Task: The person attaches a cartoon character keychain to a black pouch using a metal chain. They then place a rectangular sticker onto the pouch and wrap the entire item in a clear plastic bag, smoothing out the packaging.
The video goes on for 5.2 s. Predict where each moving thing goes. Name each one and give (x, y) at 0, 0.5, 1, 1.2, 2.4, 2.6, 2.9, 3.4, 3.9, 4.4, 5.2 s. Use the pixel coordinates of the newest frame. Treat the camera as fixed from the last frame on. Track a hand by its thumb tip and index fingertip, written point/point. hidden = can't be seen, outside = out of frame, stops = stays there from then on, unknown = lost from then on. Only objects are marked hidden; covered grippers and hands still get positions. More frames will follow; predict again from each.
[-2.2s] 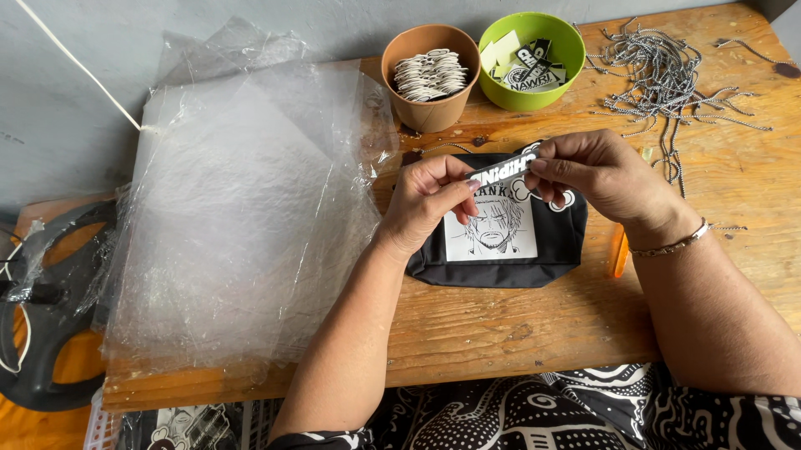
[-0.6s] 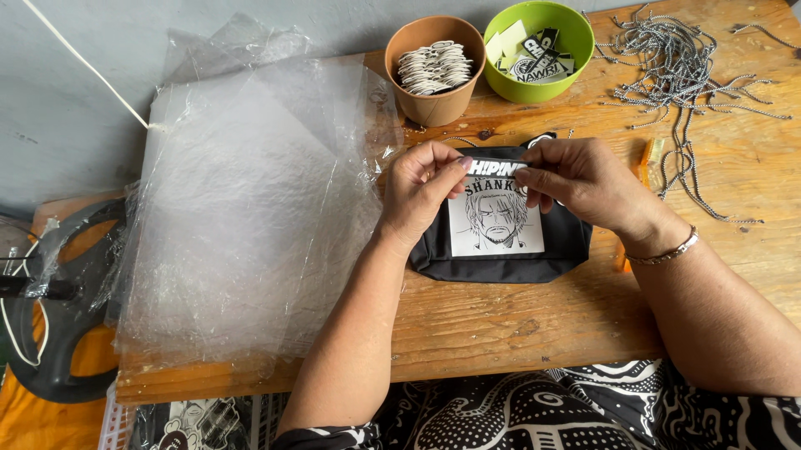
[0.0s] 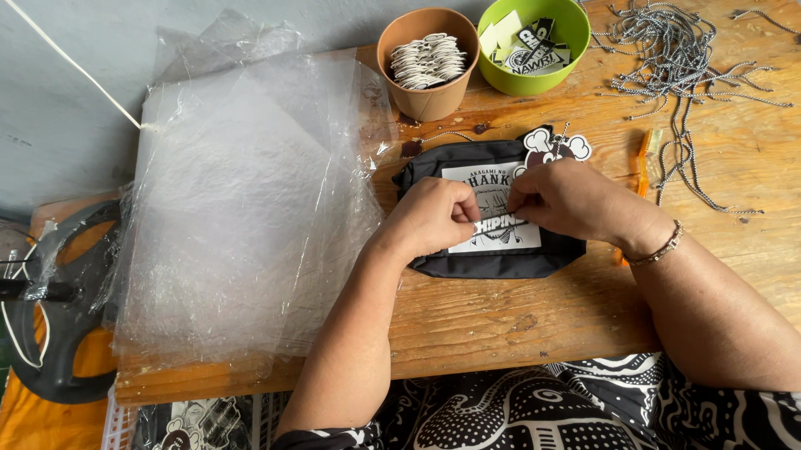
black pouch with white portrait print: (493, 207) (493, 207) (493, 207) (493, 207) (493, 207) (493, 207) (493, 207) (493, 207) (515, 215) (517, 217) (536, 226)
rectangular CHIPIND sticker: (498, 224) (499, 245) (496, 246) (497, 246) (501, 245) (502, 246) (503, 245) (501, 244) (523, 250) (527, 248) (530, 252)
cartoon skull keychain tag: (554, 155) (554, 155) (554, 155) (554, 155) (554, 155) (554, 155) (554, 155) (554, 155) (585, 157) (597, 157) (596, 158)
clear plastic bag: (257, 204) (257, 204) (257, 204) (257, 204) (257, 204) (257, 204) (257, 204) (257, 204) (257, 204) (273, 209) (415, 176)
left hand: (469, 230)/(476, 223) (471, 244)/(477, 239) (466, 250)/(473, 241) (467, 250)/(473, 242) (476, 241)/(477, 236) (474, 245)/(477, 241) (477, 245)/(477, 233) (472, 193)/(455, 157) (435, 159)/(426, 162) (360, 165)/(363, 156) (384, 132)/(410, 149)
right hand: (520, 212)/(521, 210) (524, 237)/(525, 238) (518, 247)/(521, 238) (517, 245)/(524, 235) (523, 238)/(529, 235) (522, 239)/(524, 235) (523, 240)/(527, 233) (496, 192)/(489, 178) (518, 204)/(524, 191) (519, 204)/(536, 190) (468, 268)/(439, 210)

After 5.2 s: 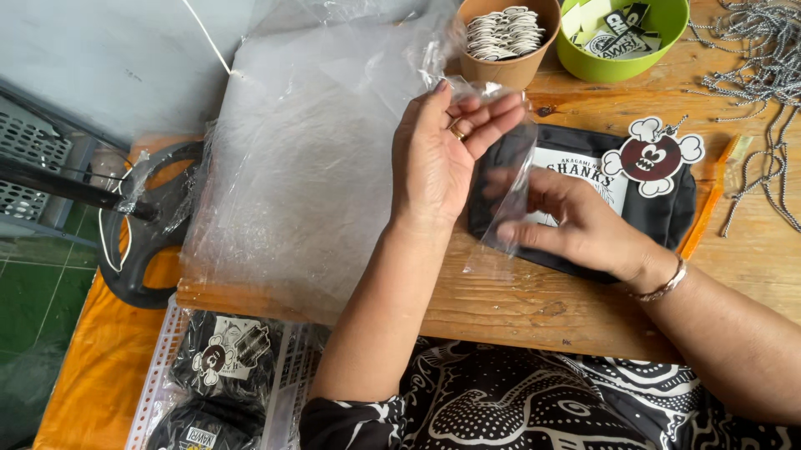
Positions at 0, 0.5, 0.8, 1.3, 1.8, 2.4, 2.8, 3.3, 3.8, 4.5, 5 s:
black pouch with white portrait print: (576, 194) (576, 194) (576, 194) (576, 194) (576, 194) (576, 194) (576, 194) (576, 194) (588, 225) (573, 227) (564, 230)
rectangular CHIPIND sticker: (572, 238) (574, 238) (574, 238) (574, 238) (574, 238) (574, 238) (574, 238) (574, 238) (553, 260) (548, 263) (543, 268)
cartoon skull keychain tag: (651, 156) (651, 156) (651, 156) (651, 156) (651, 156) (651, 156) (651, 156) (652, 191) (654, 221) (636, 224) (626, 227)
clear plastic bag: (469, 131) (556, 127) (565, 127) (531, 142) (542, 141) (544, 125) (517, 101) (527, 98) (521, 98) (503, 96) (504, 98)
left hand: (448, 87)/(469, 107) (565, 262)/(551, 147) (519, 180)/(527, 156) (513, 149)/(518, 149) (562, 156)/(568, 157) (548, 143)/(548, 139) (473, 108)/(451, 99) (482, 125)/(505, 117) (490, 141)/(474, 112) (470, 135)/(461, 103) (475, 137)/(467, 105)
right hand: (505, 236)/(487, 177) (580, 134)/(561, 165) (602, 122)/(560, 152) (590, 128)/(614, 68) (577, 165)/(533, 131) (575, 138)/(563, 146) (554, 169)/(552, 165) (593, 149)/(593, 113) (575, 203)/(592, 157) (559, 168)/(564, 137) (543, 192)/(539, 142)

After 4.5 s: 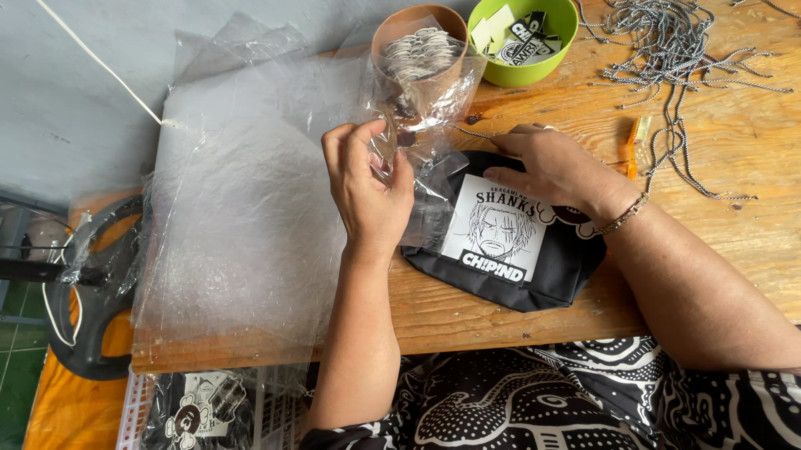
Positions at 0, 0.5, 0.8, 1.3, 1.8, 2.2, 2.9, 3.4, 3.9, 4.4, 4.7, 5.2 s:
black pouch with white portrait print: (504, 230) (501, 233) (497, 232) (497, 235) (506, 232) (526, 219) (530, 202) (538, 218) (552, 209) (556, 202) (554, 187) (536, 179)
rectangular CHIPIND sticker: (492, 266) (492, 270) (490, 269) (491, 271) (495, 268) (505, 254) (501, 232) (515, 253) (527, 245) (530, 236) (520, 220) (495, 205)
cartoon skull keychain tag: (569, 214) (563, 217) (558, 215) (559, 220) (573, 221) (590, 211) (594, 207) (605, 209) (624, 200) (629, 197) (627, 191) (605, 195)
clear plastic bag: (416, 119) (417, 120) (413, 122) (411, 119) (360, 124) (390, 129) (356, 120) (342, 169) (351, 174) (358, 171) (367, 171) (380, 171)
left hand: (399, 156)/(383, 128) (404, 158)/(388, 130) (404, 158)/(389, 130) (389, 156)/(373, 126) (359, 157)/(381, 139) (483, 158)/(432, 124) (359, 146)/(371, 105) (426, 154)/(422, 151) (420, 184)/(424, 166) (430, 200)/(437, 169) (446, 213)/(464, 121) (461, 186)/(458, 135)
right hand: (491, 173)/(492, 143) (484, 196)/(472, 150) (478, 194)/(465, 161) (482, 194)/(473, 168) (494, 190)/(487, 161) (507, 180)/(508, 143) (526, 156)/(532, 124) (522, 178)/(523, 148) (542, 159)/(538, 146) (547, 151)/(545, 138) (554, 139)/(557, 126) (541, 134)/(548, 125)

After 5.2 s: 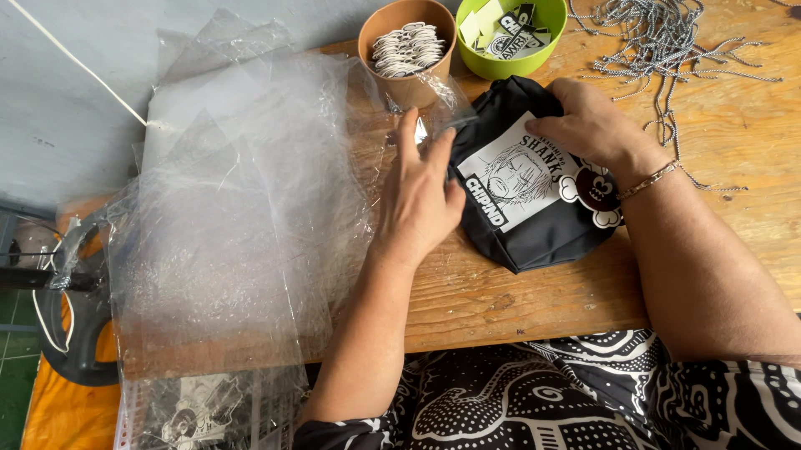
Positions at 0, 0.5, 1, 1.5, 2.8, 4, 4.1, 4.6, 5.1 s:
black pouch with white portrait print: (526, 174) (510, 204) (504, 227) (494, 201) (471, 191) (457, 167) stops
rectangular CHIPIND sticker: (486, 201) (466, 240) (461, 260) (457, 236) (432, 218) (415, 167) stops
cartoon skull keychain tag: (596, 189) (604, 228) (599, 248) (607, 236) (588, 244) (566, 236) (566, 236) (561, 232) (546, 217)
left hand: (452, 182)/(448, 131) (455, 173)/(441, 114) (451, 163)/(456, 118) (456, 187)/(473, 142) (424, 175)/(389, 153) (457, 177)/(401, 147) (458, 177)/(404, 146) (522, 244)/(485, 168) (483, 212)/(467, 188)
right hand: (531, 128)/(538, 119) (520, 152)/(514, 133) (493, 176)/(483, 154) (510, 141)/(503, 128) (507, 156)/(521, 127) (551, 199)/(555, 169) (554, 219)/(551, 191) (551, 200)/(559, 202) (558, 183)/(549, 181)

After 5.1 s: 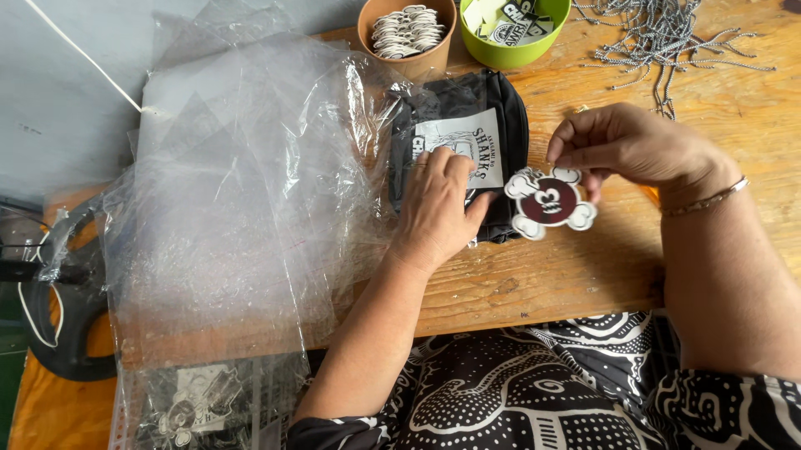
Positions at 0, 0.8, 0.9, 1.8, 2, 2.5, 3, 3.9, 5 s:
black pouch with white portrait print: (459, 153) (459, 153) (459, 153) (440, 164) (432, 162) (425, 157) (426, 151) (420, 193) (432, 137)
rectangular CHIPIND sticker: (418, 153) (418, 153) (418, 153) (400, 162) (395, 161) (394, 161) hidden hidden hidden
cartoon skull keychain tag: (549, 201) (486, 205) (491, 198) (477, 186) hidden hidden hidden hidden hidden
clear plastic bag: (365, 156) (363, 158) (362, 159) (356, 154) (350, 147) (356, 144) (344, 146) (340, 169) (369, 130)
left hand: (487, 197)/(471, 173) (451, 194)/(448, 185) (452, 201)/(451, 186) (507, 175)/(465, 142) (513, 218)/(473, 140) (455, 181)/(446, 115) (436, 182)/(422, 110) (417, 153)/(410, 134) (443, 129)/(431, 93)
right hand: (561, 168)/(552, 166) (518, 223)/(519, 199) (521, 217)/(526, 195) (506, 181)/(503, 155) (485, 182)/(483, 158) (481, 153)/(474, 141) (460, 127)/(457, 128) (440, 134)/(466, 101) (446, 177)/(460, 201)

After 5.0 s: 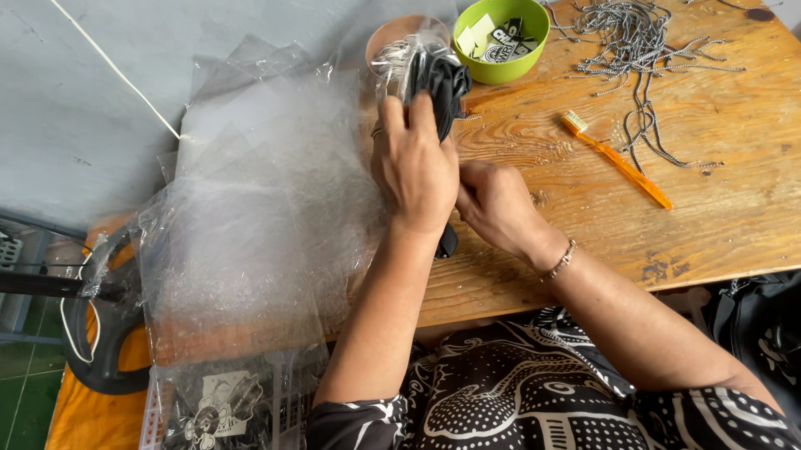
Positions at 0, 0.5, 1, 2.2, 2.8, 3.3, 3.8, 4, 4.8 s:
black pouch with white portrait print: (432, 144) (449, 168) (481, 162) (509, 161) (484, 163) (472, 168) (468, 186) (473, 190) (459, 182)
rectangular CHIPIND sticker: hidden (413, 157) (430, 155) hidden hidden hidden (439, 221) (454, 231) (465, 225)
cartoon skull keychain tag: hidden (428, 206) (496, 196) (548, 179) (519, 181) (500, 178) (502, 190) (513, 184) (492, 158)
clear plastic bag: (376, 138) (398, 131) (429, 132) (437, 167) (414, 173) (402, 177) (415, 210) (428, 236) (457, 238)
left hand: (439, 133)/(426, 101) (513, 180)/(490, 113) (520, 194)/(468, 166) (531, 188)/(480, 150) (511, 165)/(457, 131) (485, 112)/(449, 91) (465, 107)/(439, 108) (446, 97)/(429, 103) (401, 119)/(405, 116)
right hand: (445, 177)/(460, 199) (505, 149)/(496, 134) (524, 141)/(535, 129) (540, 154)/(574, 147) (521, 138)/(522, 134) (526, 176)/(540, 164) (542, 170)/(542, 160) (540, 157)/(556, 148) (531, 124)/(538, 127)

